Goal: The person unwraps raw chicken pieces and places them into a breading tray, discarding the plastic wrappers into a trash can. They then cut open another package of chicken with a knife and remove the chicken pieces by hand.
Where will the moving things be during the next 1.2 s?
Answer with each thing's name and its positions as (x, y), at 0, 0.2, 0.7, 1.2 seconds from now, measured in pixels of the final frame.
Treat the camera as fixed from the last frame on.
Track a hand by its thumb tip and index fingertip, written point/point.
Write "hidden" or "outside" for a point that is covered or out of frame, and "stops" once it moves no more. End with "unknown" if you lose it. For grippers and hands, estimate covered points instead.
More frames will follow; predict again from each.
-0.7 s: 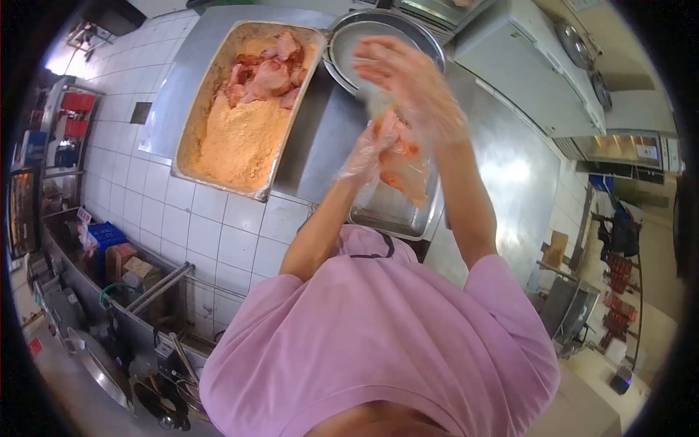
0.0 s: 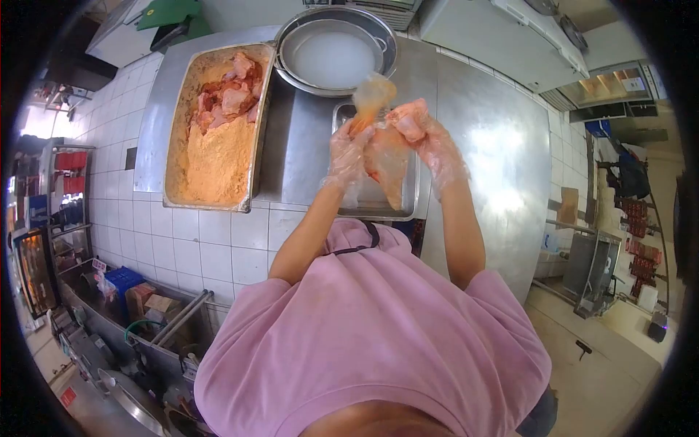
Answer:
clear plastic chicken bag: (382, 147) (367, 147) (367, 165) (398, 144)
raw chicken piece: (408, 119) (389, 106) (224, 98) (224, 98)
left hand: (374, 130)/(371, 118) (359, 134)/(356, 125) (373, 146)/(371, 138) (389, 154)/(388, 129)
right hand: (420, 111)/(404, 111) (397, 95)/(379, 101) (249, 57)/(246, 63) (396, 174)/(417, 132)

